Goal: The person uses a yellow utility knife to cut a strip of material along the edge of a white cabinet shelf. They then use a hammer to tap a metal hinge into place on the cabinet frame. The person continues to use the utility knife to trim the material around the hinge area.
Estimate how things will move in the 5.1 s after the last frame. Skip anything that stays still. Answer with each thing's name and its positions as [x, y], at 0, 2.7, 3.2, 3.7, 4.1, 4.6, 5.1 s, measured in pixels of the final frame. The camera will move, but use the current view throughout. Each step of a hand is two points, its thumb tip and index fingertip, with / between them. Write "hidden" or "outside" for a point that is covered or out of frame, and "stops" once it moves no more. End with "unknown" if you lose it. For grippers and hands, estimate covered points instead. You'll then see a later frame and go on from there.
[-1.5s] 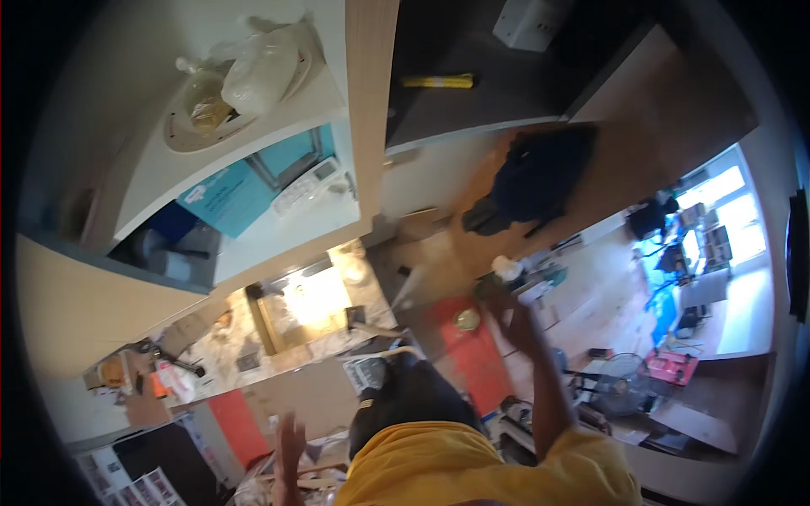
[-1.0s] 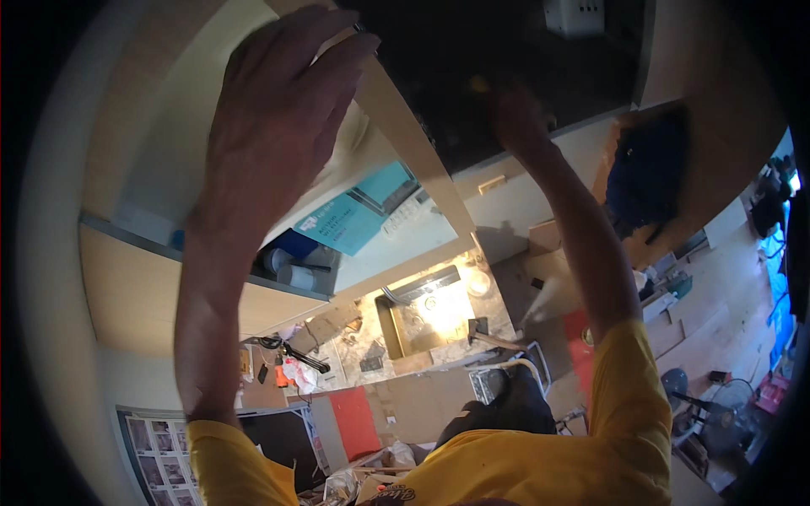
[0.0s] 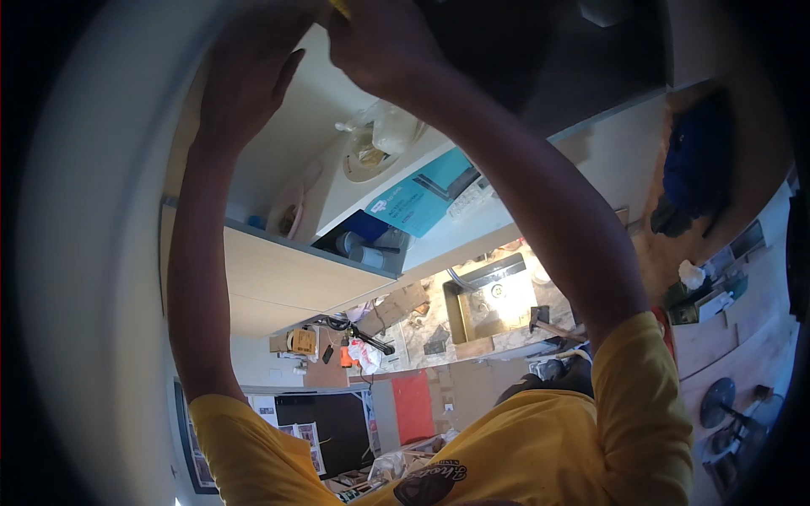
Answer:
yellow utility knife: [342, 8] [435, 21] outside outside outside outside outside
left hand: [297, 44]/[314, 10] [266, 232]/[233, 199] [441, 116]/[418, 95] [359, 178]/[349, 171] [336, 169]/[337, 168] [342, 169]/[342, 169] [345, 168]/[342, 166]
right hand: [332, 11]/outside outside outside outside outside outside outside

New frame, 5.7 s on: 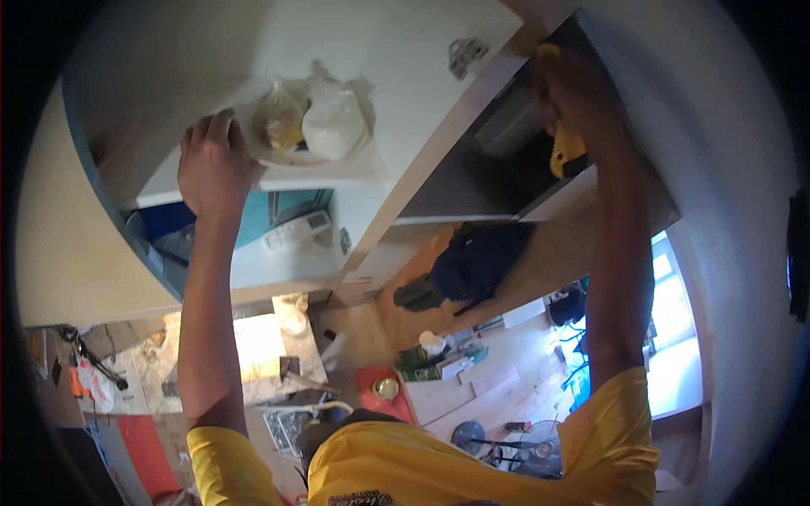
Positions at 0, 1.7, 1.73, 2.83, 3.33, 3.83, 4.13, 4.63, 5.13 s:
yellow utility knife: [563, 132] [563, 110] [571, 108] [555, 135] [547, 141] [539, 147] [540, 158] [522, 151] [511, 173]
right hand: [532, 57]/[528, 76] [564, 42]/[559, 44] [570, 44]/[565, 44] [536, 58]/[524, 76] [533, 66]/[522, 86] [526, 74]/[520, 95] [523, 70]/[514, 92] [515, 79]/[509, 105] [505, 89]/[496, 110]

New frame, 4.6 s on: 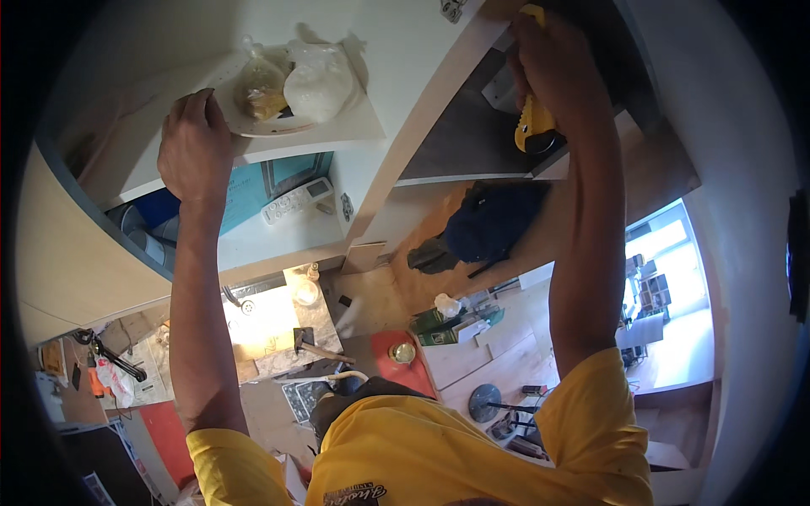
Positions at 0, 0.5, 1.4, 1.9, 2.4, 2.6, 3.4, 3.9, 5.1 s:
yellow utility knife: [533, 104] [521, 128] [537, 68] [550, 100] [518, 106] [529, 106] [510, 42] [520, 64] [513, 146]
right hand: [518, 24]/[514, 53] [507, 35]/[500, 59] outside [574, 28]/[550, 23] [518, 23]/[512, 27] [522, 21]/[508, 26] [508, 48]/[509, 37] [520, 68]/[510, 69] [516, 50]/[510, 52]

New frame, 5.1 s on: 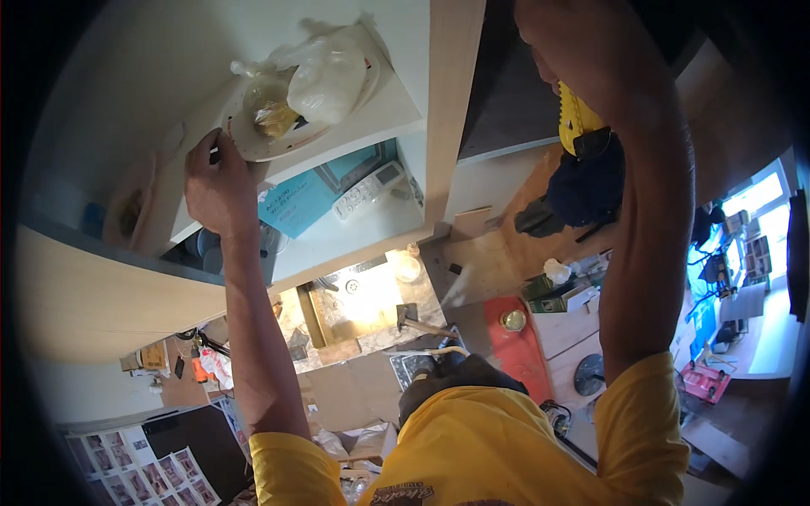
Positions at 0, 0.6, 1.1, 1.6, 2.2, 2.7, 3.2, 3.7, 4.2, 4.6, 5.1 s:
yellow utility knife: [571, 104] [554, 54] [563, 95] [561, 106] [563, 108] [569, 88] [563, 122] [544, 76] [555, 100] [540, 110] [563, 126]
right hand: outside outside outside outside outside outside outside outside outside outside/[491, 0] outside/[531, 14]

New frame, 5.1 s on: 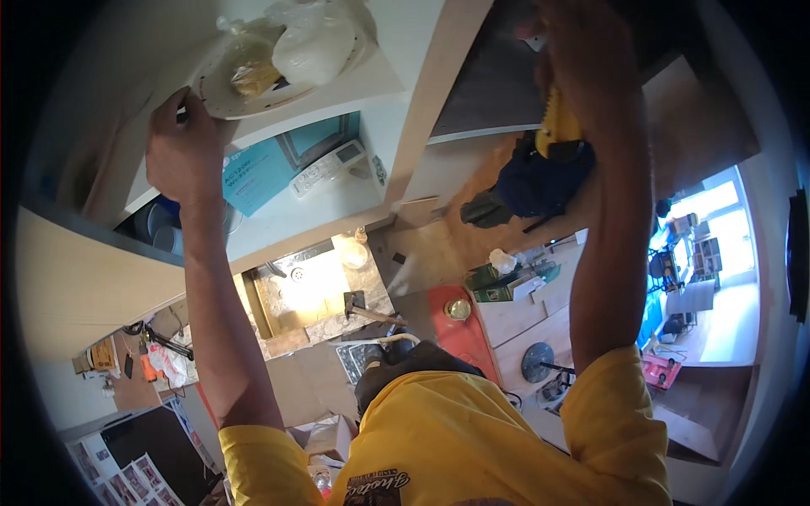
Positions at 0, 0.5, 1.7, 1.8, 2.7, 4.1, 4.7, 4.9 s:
yellow utility knife: [556, 109] [534, 108] [520, 122] [521, 127] [475, 123] outside [506, 43] [494, 39]
left hand: [194, 92]/[186, 90] [199, 88]/[189, 86] [197, 90]/[192, 88] [195, 91]/[191, 87] [181, 95]/[167, 100] [171, 110]/[166, 109] stops
right hand: outside/[542, 10] outside/[509, 5] [504, 6]/[503, 20] [502, 9]/[500, 22] [466, 104]/[469, 90] outside [500, 48]/[495, 44] [488, 55]/[483, 52]

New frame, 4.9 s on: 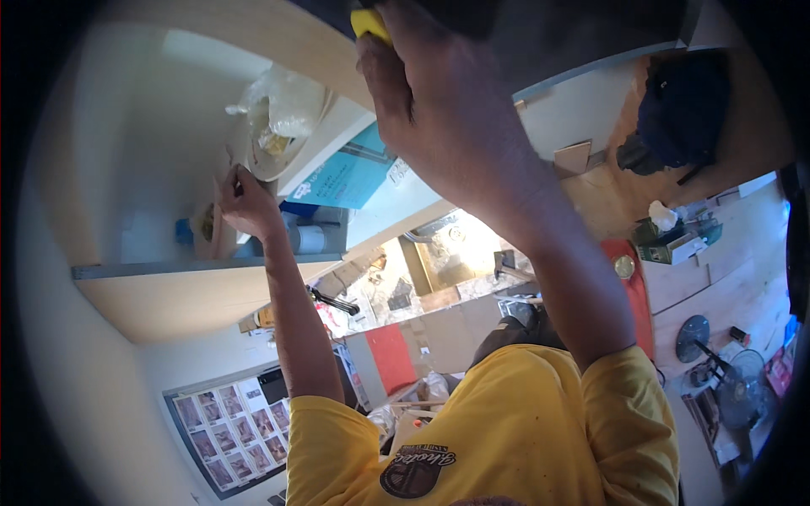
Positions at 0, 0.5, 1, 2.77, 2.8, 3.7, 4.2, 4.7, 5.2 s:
yellow utility knife: [372, 27] [413, 89] [454, 166] [464, 166] [464, 161] [480, 144] [489, 170] [494, 158] [488, 159]
left hand: [241, 169]/[239, 169] [245, 164]/[244, 162] [248, 158]/[245, 155] stops
right hand: [367, 57]/[379, 46] [338, 44]/[369, 43] [321, 42]/[358, 22] [357, 45]/[385, 23] [356, 42]/[385, 21] [369, 34]/[398, 15] [387, 49]/[412, 32] [402, 53]/[422, 34] [400, 56]/[420, 36]

